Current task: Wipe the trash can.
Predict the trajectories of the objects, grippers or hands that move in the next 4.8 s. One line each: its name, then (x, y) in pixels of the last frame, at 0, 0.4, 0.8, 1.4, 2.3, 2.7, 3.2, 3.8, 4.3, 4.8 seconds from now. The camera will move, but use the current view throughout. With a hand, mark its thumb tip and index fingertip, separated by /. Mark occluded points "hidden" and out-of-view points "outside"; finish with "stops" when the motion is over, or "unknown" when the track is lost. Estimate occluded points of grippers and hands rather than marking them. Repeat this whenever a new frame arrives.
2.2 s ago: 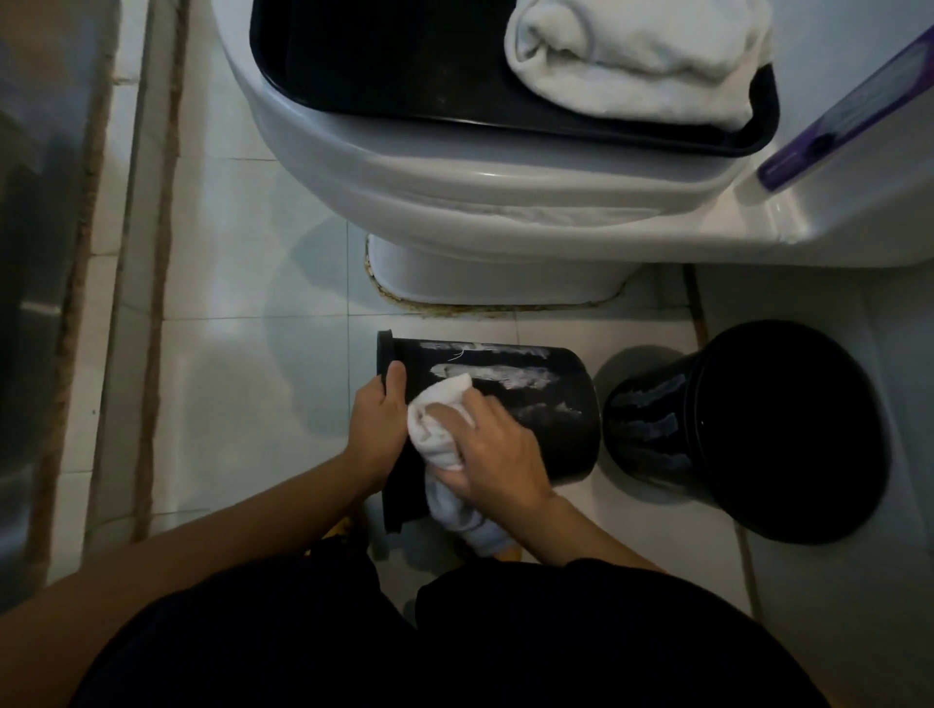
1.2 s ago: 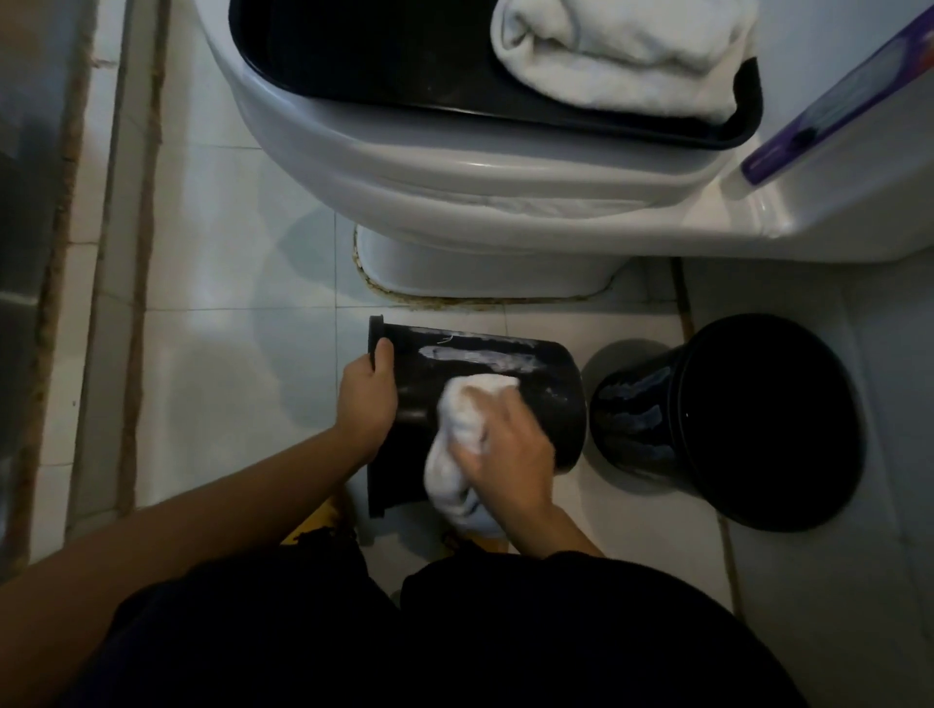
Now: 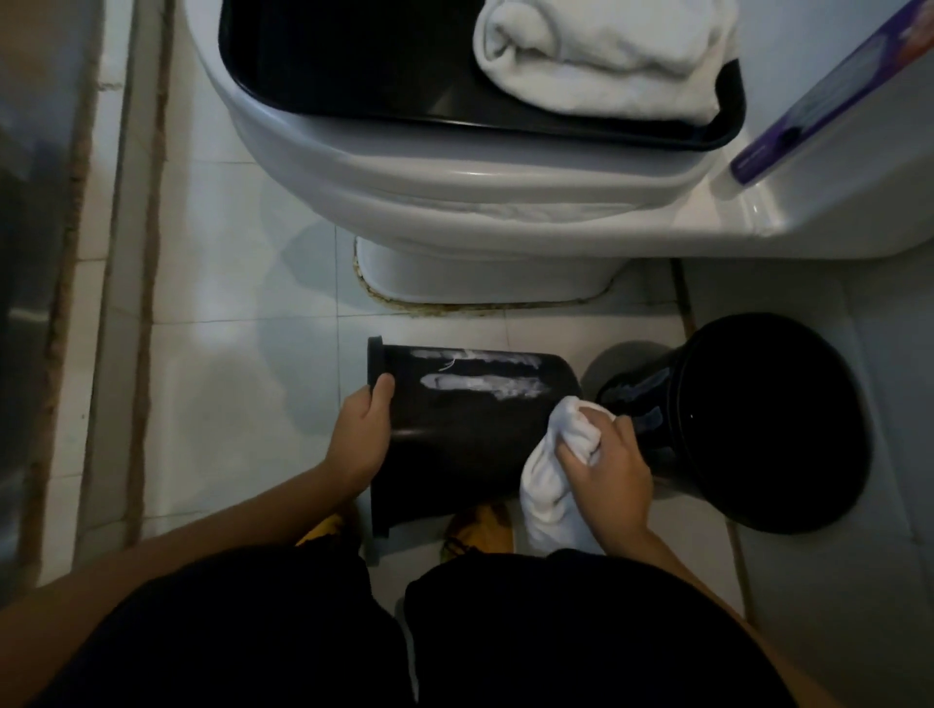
black trash can with white deer print: (473, 432) (477, 425) (481, 413) (479, 410) (480, 409) (479, 411) (478, 410) (476, 417) (477, 434) (476, 434)
crumpled white cleaning cloth: (556, 474) (560, 480) (459, 447) (440, 429) (438, 443) (475, 451) (476, 448) (535, 467) (524, 434) (472, 418)
left hand: (385, 371)/(409, 391) (404, 356)/(413, 368) (405, 372)/(419, 396) (402, 366)/(416, 391) (400, 362)/(413, 388) (397, 362)/(409, 381) (397, 363)/(408, 384) (410, 367)/(400, 346) (407, 371)/(416, 375) (405, 382)/(417, 399)
right hand: (563, 435)/(581, 413) (562, 455)/(576, 425) (444, 436)/(457, 391) (430, 425)/(444, 384) (422, 430)/(429, 387) (465, 430)/(478, 396) (468, 430)/(483, 397) (543, 435)/(563, 403) (549, 419)/(569, 359) (510, 368)/(544, 352)

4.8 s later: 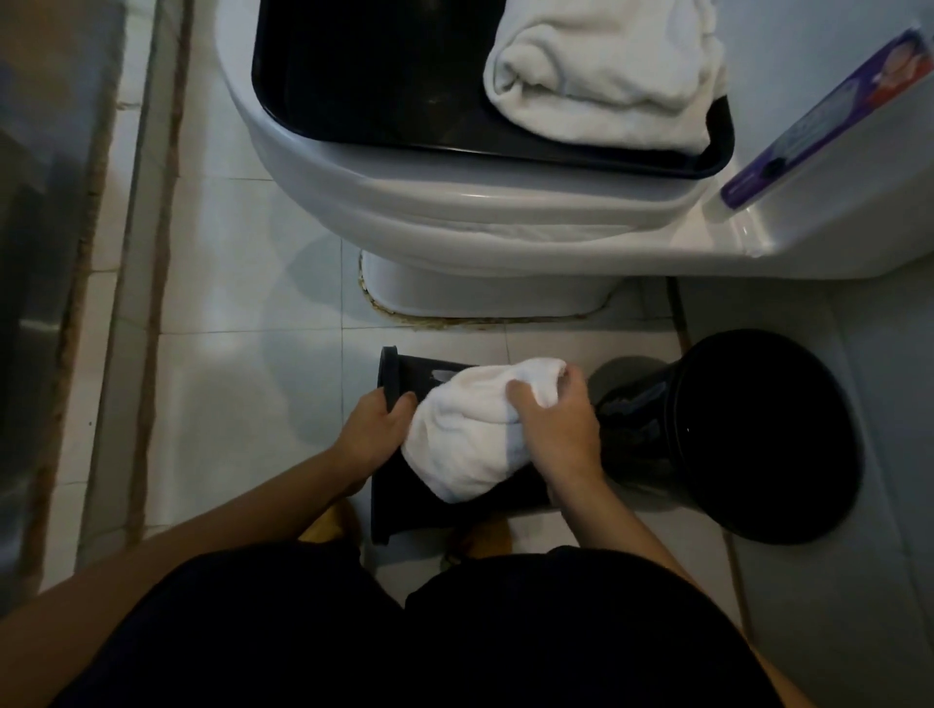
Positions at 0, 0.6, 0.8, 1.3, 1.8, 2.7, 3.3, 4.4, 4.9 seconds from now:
crumpled white cleaning cloth: (476, 428) (473, 440) (471, 446) (486, 463) (468, 437) (453, 436) (486, 426) (526, 453) (509, 453)
left hand: (411, 392)/(422, 409) (407, 390)/(419, 402) (407, 391)/(421, 404) (407, 376)/(412, 378) (402, 377)/(406, 384) stops
right hand: (514, 380)/(546, 365) (449, 507)/(460, 409) (462, 521)/(453, 400) (483, 520)/(463, 448) (443, 478)/(438, 424) (419, 470)/(420, 424) (457, 419)/(471, 386) (513, 467)/(537, 435) (485, 480)/(503, 441)

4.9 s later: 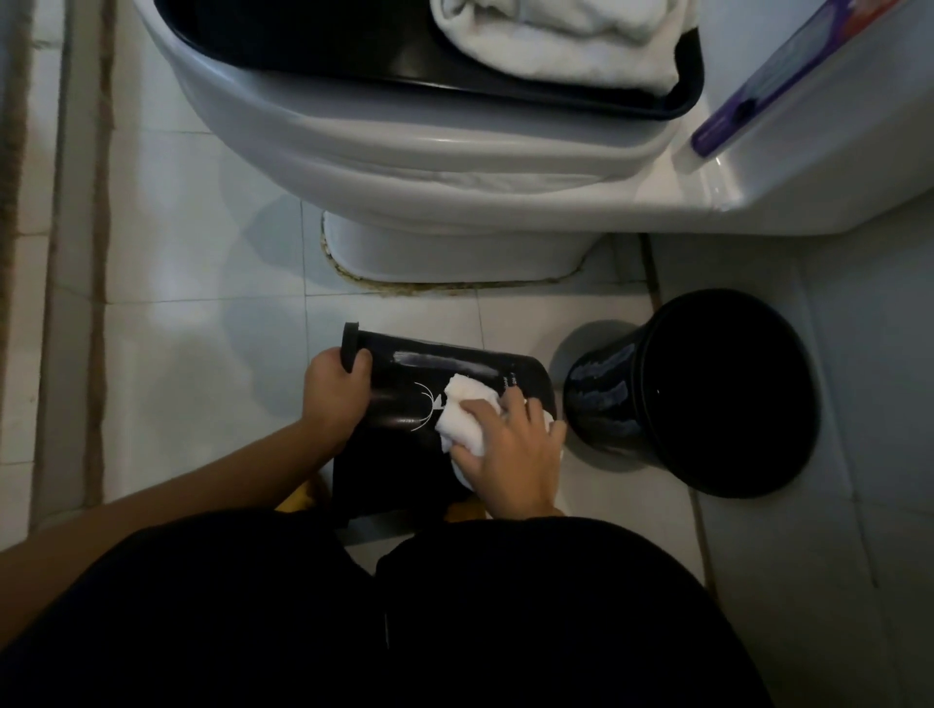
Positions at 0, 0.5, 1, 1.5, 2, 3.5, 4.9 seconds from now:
black trash can with white deer print: (445, 423) (450, 435) (447, 399) (441, 395) (436, 394) (441, 399) (452, 448)
crumpled white cleaning cloth: (476, 419) (532, 439) (474, 389) (447, 378) (450, 372) (516, 381) (545, 433)
right hand: (451, 446)/(470, 407) (529, 432)/(559, 414) (460, 386)/(484, 357) (421, 382)/(441, 347) (428, 361)/(448, 332) (522, 341)/(543, 336) (544, 409)/(551, 402)

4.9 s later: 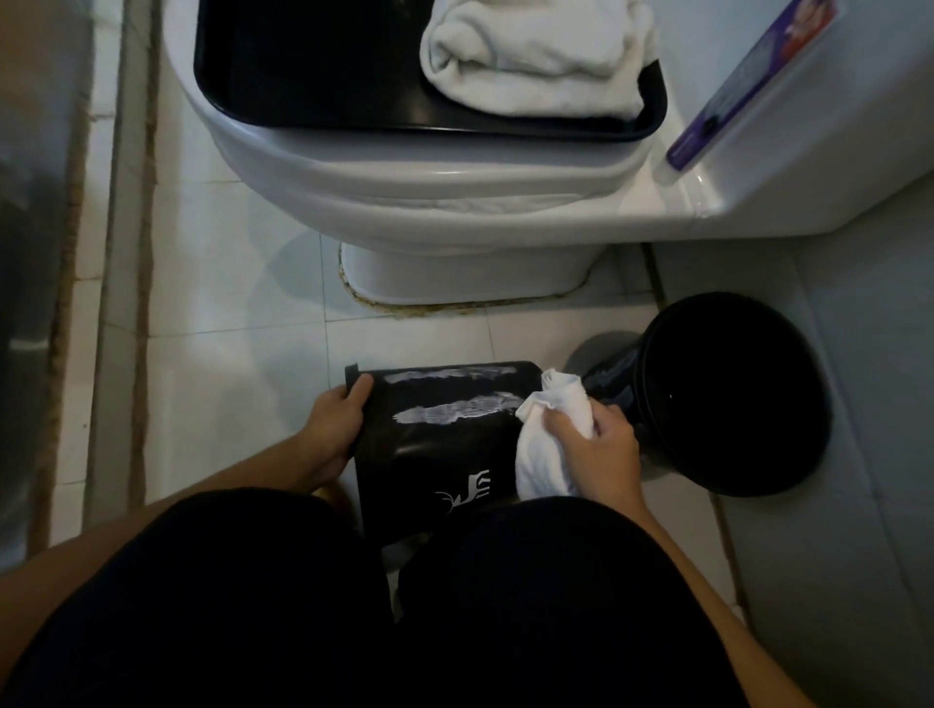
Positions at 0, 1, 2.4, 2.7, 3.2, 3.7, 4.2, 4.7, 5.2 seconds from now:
black trash can with white deer print: (455, 442) (458, 418) (466, 385) stops
crumpled white cleaning cloth: (550, 435) (528, 410) (500, 332) (499, 338) (507, 306) (529, 265) (575, 214) (518, 175) (502, 131)
left hand: (371, 371)/(383, 386) (372, 376)/(360, 376) (453, 271)/(452, 298) (447, 275)/(447, 306) (411, 213)/(425, 244) (420, 182)/(400, 164) (579, 217)/(523, 150) outside unknown
right hand: (548, 411)/(555, 406) (575, 366)/(516, 371) (540, 332)/(531, 300) (557, 339)/(527, 306) (554, 281)/(549, 242) (635, 258)/(611, 196) (622, 243)/(592, 152) (778, 112)/(721, 84) (694, 242)/(673, 201)

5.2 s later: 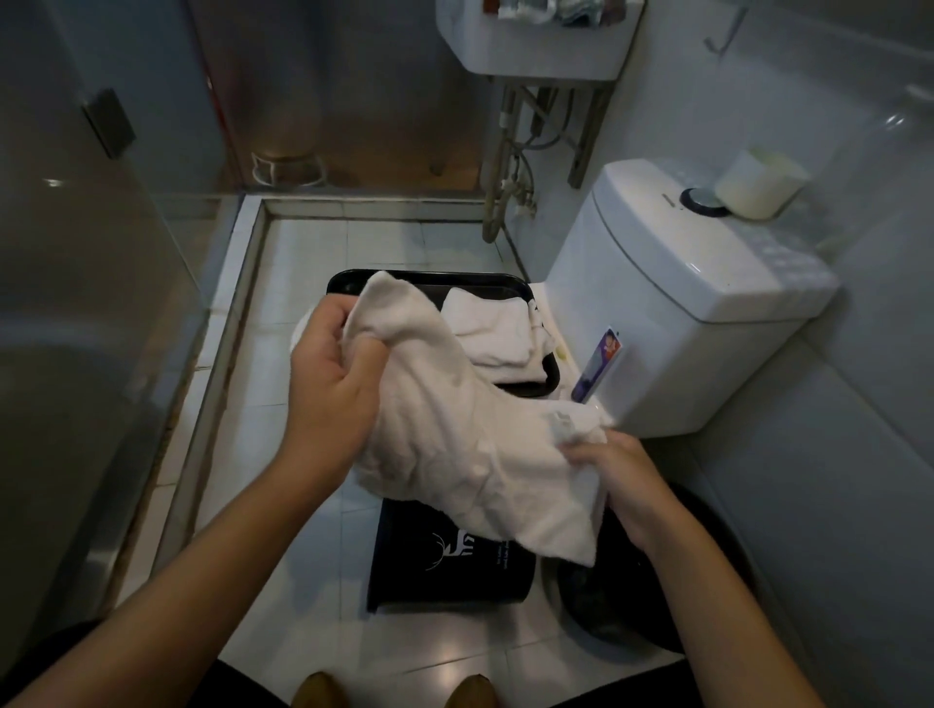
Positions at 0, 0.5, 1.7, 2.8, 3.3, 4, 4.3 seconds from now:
crumpled white cleaning cloth: (460, 431) (471, 455) (504, 484) (480, 517) (491, 527) (448, 530) (486, 507)
left hand: (377, 329)/(387, 322) (492, 344)/(513, 348) (447, 485)/(474, 427) (456, 505)/(439, 479) (443, 501)/(441, 485) (430, 507)/(444, 495) (438, 475)/(445, 467)
right hand: (560, 459)/(550, 439) (500, 512)/(471, 464) (554, 401)/(517, 392) (530, 483)/(545, 481) (567, 414)/(558, 433) (442, 576)/(455, 498) (508, 483)/(499, 448)

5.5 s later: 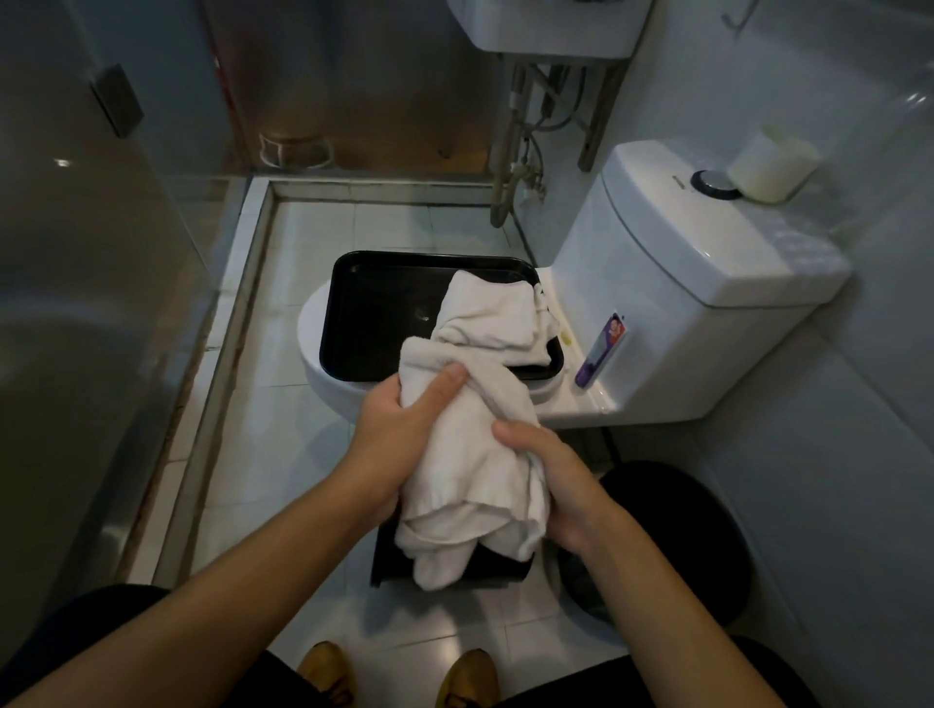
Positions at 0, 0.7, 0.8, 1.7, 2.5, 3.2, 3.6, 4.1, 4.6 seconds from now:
black trash can with white deer print: (452, 526) (458, 510) (460, 507) (453, 571) (453, 557) stops
crumpled white cleaning cloth: (467, 463) (578, 484) (575, 480) (515, 548) (418, 558) (416, 552) (414, 570) (418, 540) (499, 555)
left hand: (462, 369)/(462, 370) (405, 473)/(388, 478) (408, 473)/(401, 474) (399, 536)/(398, 548) (399, 513)/(397, 533) (397, 506)/(394, 523) stops
right hand: (487, 428)/(464, 414) (573, 460)/(561, 432) (569, 453)/(560, 426) (503, 517)/(515, 504) (399, 583)/(434, 539) (408, 560)/(439, 532) (403, 572)/(426, 543) (411, 536)/(439, 514) (486, 551)/(519, 539)

